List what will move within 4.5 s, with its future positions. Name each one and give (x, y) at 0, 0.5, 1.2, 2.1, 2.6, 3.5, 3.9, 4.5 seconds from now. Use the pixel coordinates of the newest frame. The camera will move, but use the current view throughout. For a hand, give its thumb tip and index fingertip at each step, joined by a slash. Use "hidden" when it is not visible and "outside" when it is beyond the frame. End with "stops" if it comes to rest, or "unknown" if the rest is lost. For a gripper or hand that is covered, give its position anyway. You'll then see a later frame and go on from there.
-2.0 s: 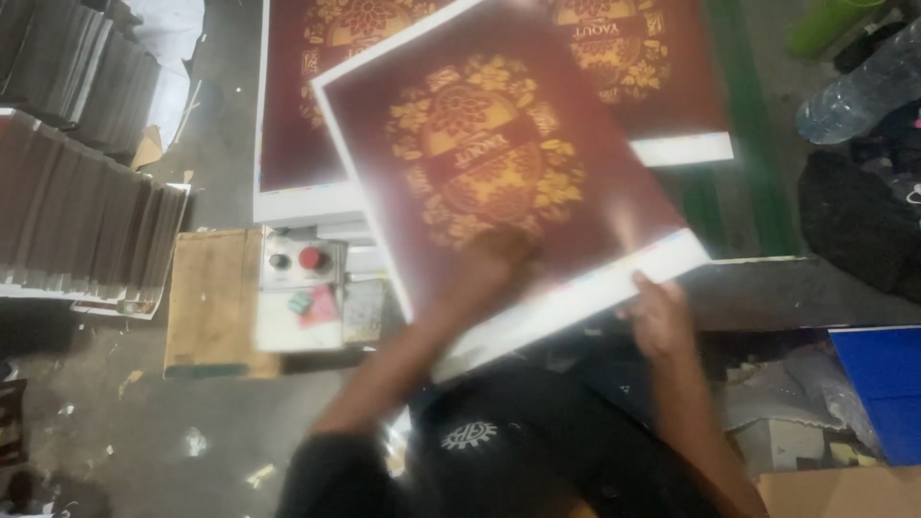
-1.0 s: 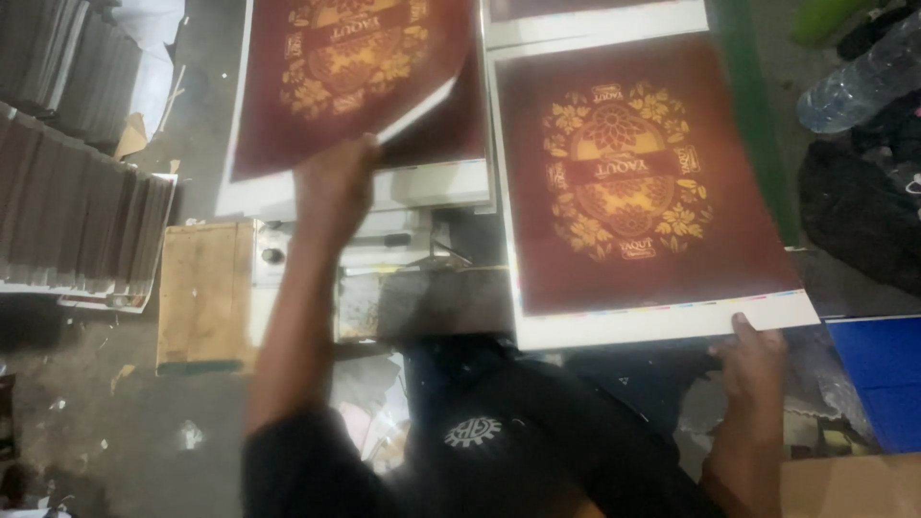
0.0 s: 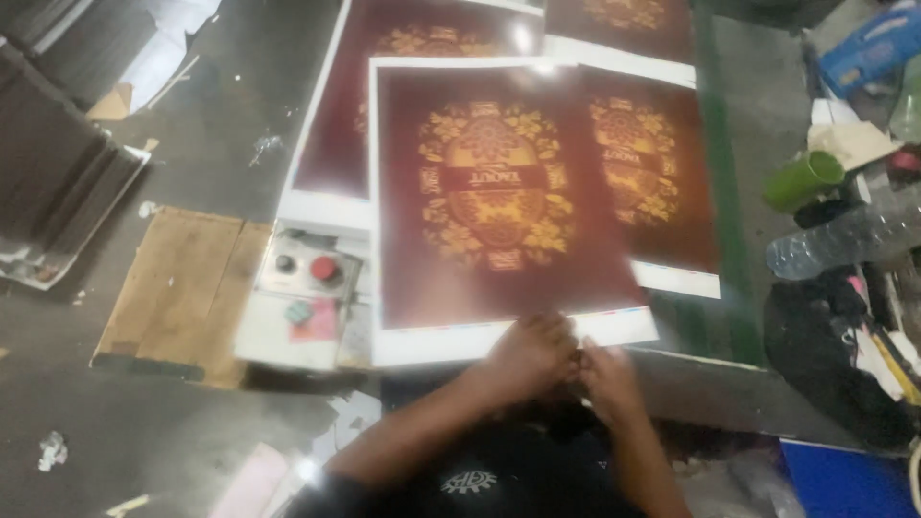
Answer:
red and gold printed sheet: (492, 180) (606, 221) (632, 255) (862, 190) (862, 190) hidden hidden hidden
red and gold printed sheet: (417, 46) (417, 46) (437, 77) (548, 188) (608, 222) (644, 257) (641, 210) (661, 158)
red and gold printed sheet: hidden hidden hidden (545, 89) (545, 89) (541, 131) (541, 147) (525, 205)
left hand: (569, 368)/(564, 346) (474, 253)/(449, 192) (410, 189)/(410, 197) (528, 351)/(533, 340) (459, 231)/(453, 197) (452, 248)/(456, 232) (468, 258)/(473, 253) (557, 342)/(559, 324)
right hand: (591, 340)/(580, 349) (715, 394)/(707, 392) (709, 424)/(714, 410) (593, 358)/(589, 337) (673, 374)/(665, 373) (695, 404)/(694, 400) (686, 344)/(683, 339) (613, 349)/(607, 343)

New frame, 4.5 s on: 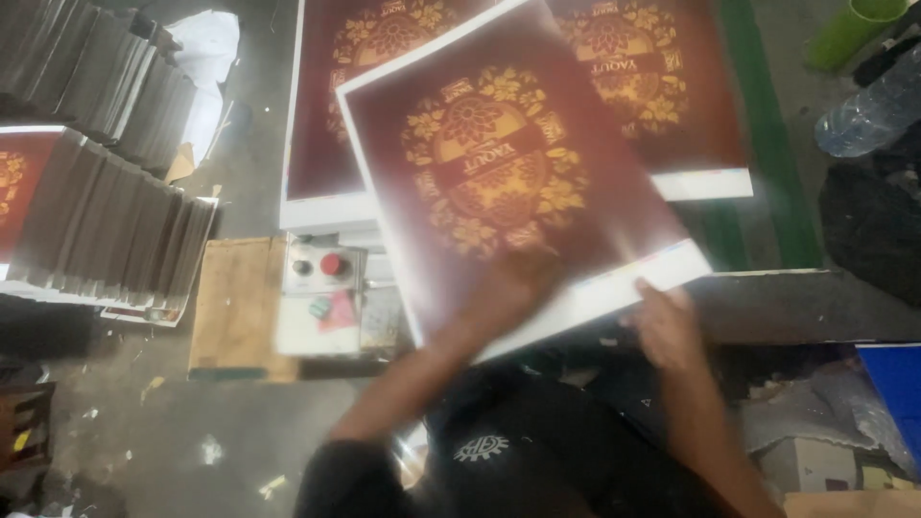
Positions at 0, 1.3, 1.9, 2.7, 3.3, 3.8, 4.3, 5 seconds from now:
red and gold printed sheet: (494, 158) (644, 173) (630, 105) hidden hidden hidden hidden hidden
red and gold printed sheet: (377, 40) (427, 100) (477, 142) (649, 185) (650, 198) (639, 138) (644, 62) (644, 62)
red and gold printed sheet: hidden hidden (435, 56) (435, 56) (460, 96) (461, 104) (518, 157) (659, 190)
left hand: (556, 291)/(554, 273) (441, 231)/(447, 220) (538, 304)/(547, 286) (440, 224)/(428, 179) (431, 220)/(430, 204) (444, 222)/(447, 212) (596, 324)/(585, 311) (437, 220)/(429, 183)
right hand: (641, 286)/(636, 282) (752, 327)/(754, 317) (638, 310)/(634, 286) (781, 342)/(787, 319) (769, 353)/(773, 339) (736, 283)/(739, 269) (600, 301)/(589, 291) (784, 340)/(787, 323)

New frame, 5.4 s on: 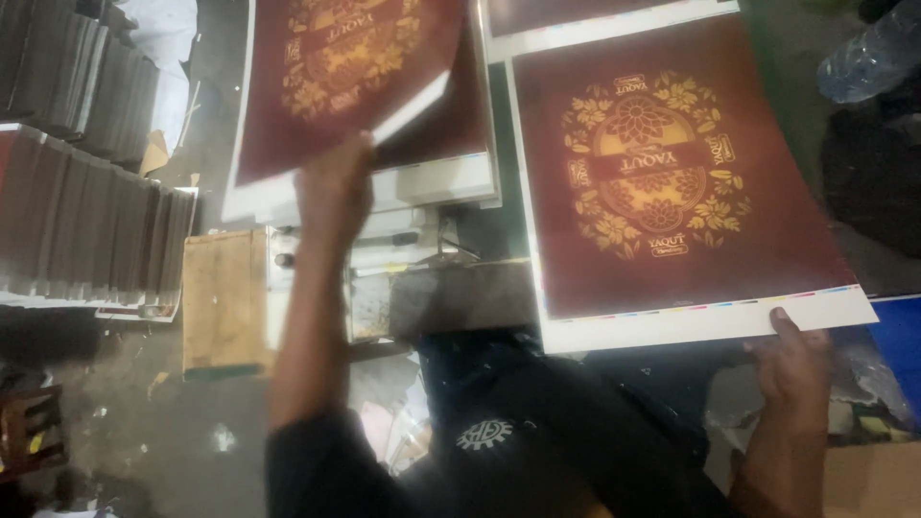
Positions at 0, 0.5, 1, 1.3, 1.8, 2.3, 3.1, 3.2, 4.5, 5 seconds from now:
red and gold printed sheet: (649, 163) (616, 116) (595, 42) (595, 42) (595, 42) hidden hidden hidden hidden hidden
red and gold printed sheet: (353, 36) (375, 87) (422, 126) (463, 141) (627, 144) (640, 160) (605, 57) (605, 57) hidden hidden
red and gold printed sheet: hidden hidden (304, 15) (304, 15) (304, 15) (348, 39) (403, 102) (419, 110) (644, 164) (612, 103)
red and gold printed sheet: hidden hidden hidden hidden hidden hidden (266, 82) (266, 82) (356, 38) (377, 89)
left hand: (368, 148)/(372, 148) (418, 209)/(421, 198) (529, 277)/(528, 263) (556, 279)/(553, 260) (418, 195)/(405, 149) (371, 151)/(372, 159) (483, 252)/(482, 236) (512, 264)/(509, 254) (372, 144)/(373, 149) (427, 208)/(428, 203)
right hand: (776, 309)/(782, 294) (724, 245)/(731, 233) (624, 274)/(621, 254) (622, 262)/(616, 265) (770, 290)/(775, 267) (769, 312)/(772, 296) (670, 261)/(674, 243) (634, 269)/(638, 249) (769, 316)/(771, 305) (725, 237)/(721, 230)

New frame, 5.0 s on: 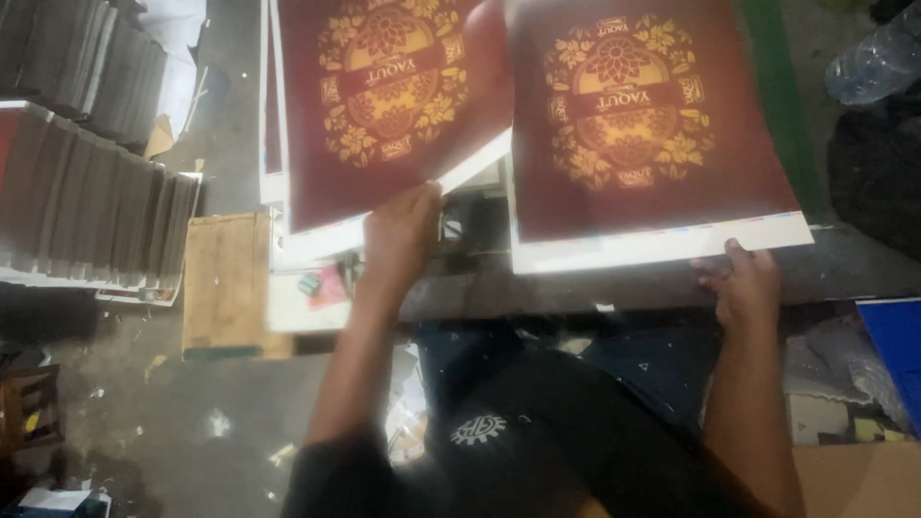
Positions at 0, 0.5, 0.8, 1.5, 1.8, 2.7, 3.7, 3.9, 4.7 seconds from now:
red and gold printed sheet: (625, 101) (626, 13) (626, 13) (626, 13) hidden hidden hidden hidden hidden
red and gold printed sheet: (391, 78) (464, 123) (499, 134) (663, 155) (646, 160) outside outside outside hidden
red and gold printed sheet: hidden (347, 9) (347, 9) (376, 32) (380, 43) (453, 114) (642, 174) (637, 168) outside
red and gold printed sheet: hidden hidden hidden hidden hidden (327, 3) (368, 42) (361, 44) (386, 122)
left hand: (436, 200)/(436, 195) (574, 290)/(565, 284) (526, 234)/(521, 235) (416, 172)/(402, 161) (393, 156)/(398, 159) (552, 281)/(550, 265) (381, 153)/(389, 145) (377, 154)/(380, 151) (452, 248)/(456, 236)
right hand: (731, 242)/(728, 235) (598, 290)/(590, 270) (663, 271)/(655, 260) (793, 317)/(795, 304) (778, 319)/(780, 304) (619, 283)/(613, 264) (786, 330)/(785, 320) (778, 323)/(774, 310) (682, 277)/(682, 261)

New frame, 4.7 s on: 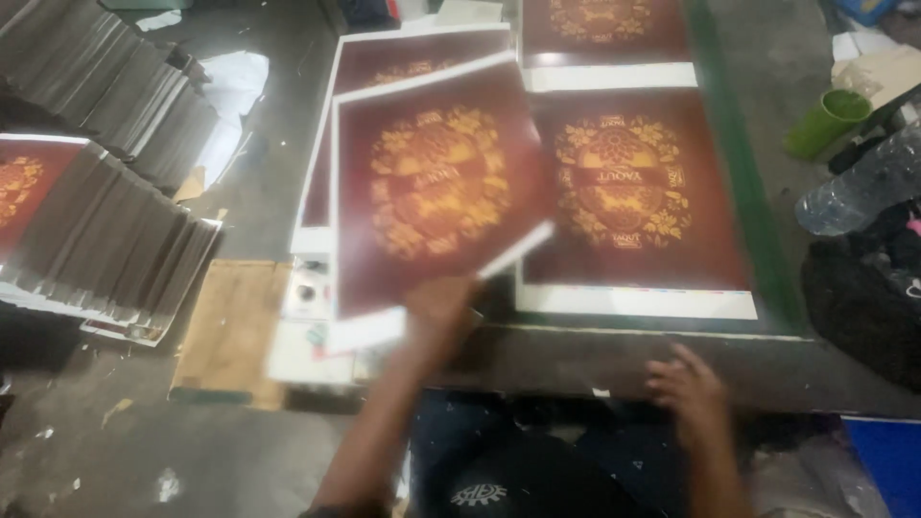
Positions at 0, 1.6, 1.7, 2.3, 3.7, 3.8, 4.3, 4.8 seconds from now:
red and gold printed sheet: (439, 183) hidden (607, 186) (626, 182) (593, 38) stops
red and gold printed sheet: (410, 65) (346, 48) (361, 77) (417, 165) (657, 245) (660, 254) (629, 211) (589, 69)
red and gold printed sheet: hidden hidden hidden hidden (392, 120) (397, 119) (415, 147) (420, 176)
left hand: (470, 302)/(475, 291) (368, 164)/(373, 157) (380, 201)/(385, 193) (406, 285)/(414, 270) (420, 236)/(424, 227) (408, 224)/(419, 219) (422, 267)/(427, 249) (502, 322)/(499, 322)

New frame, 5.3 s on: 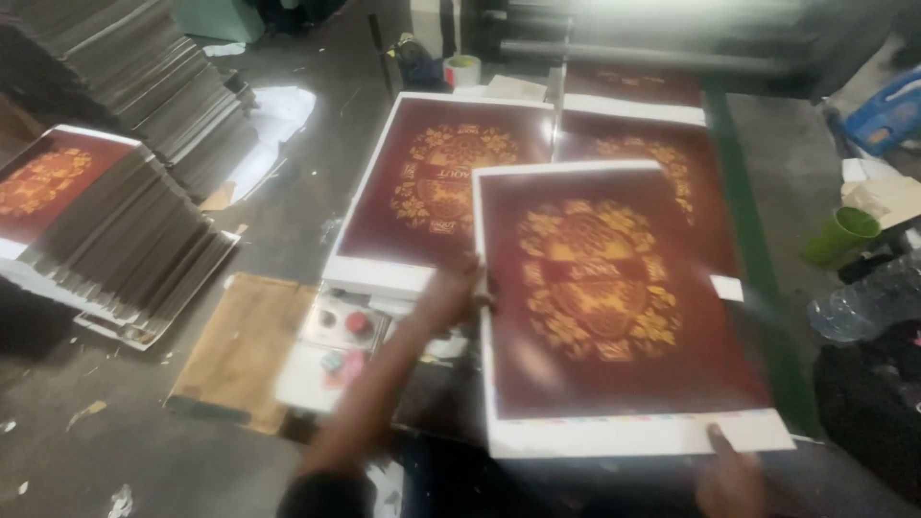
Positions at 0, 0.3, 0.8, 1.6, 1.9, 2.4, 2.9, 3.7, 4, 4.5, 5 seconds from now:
red and gold printed sheet: (593, 273) (652, 309) (694, 309) (733, 271) (733, 271) (733, 271) hidden hidden hidden hidden hidden
red and gold printed sheet: (449, 173) (449, 173) (534, 198) (651, 333) (593, 312) (697, 355) (704, 357) (741, 283) (741, 283) hidden hidden
red and gold printed sheet: hidden hidden hidden (526, 190) (526, 190) (488, 199) (534, 241) (583, 268) (602, 303) (686, 334) (702, 358)
left hand: (493, 299)/(491, 280) (468, 295)/(464, 264) (464, 285)/(472, 274) (611, 470)/(615, 456) (564, 387)/(569, 379) (468, 312)/(462, 282) (469, 329)/(478, 319) (515, 374)/(518, 363) (599, 446)/(598, 434) (475, 327)/(473, 283) (462, 276)/(464, 275)
right hand: (706, 440)/(698, 431) (771, 491)/(775, 481) (789, 490)/(794, 477) (639, 464)/(630, 444) (688, 454)/(679, 448) outside outside (682, 455)/(683, 437) (615, 434)/(604, 426) outside/(775, 501) outside

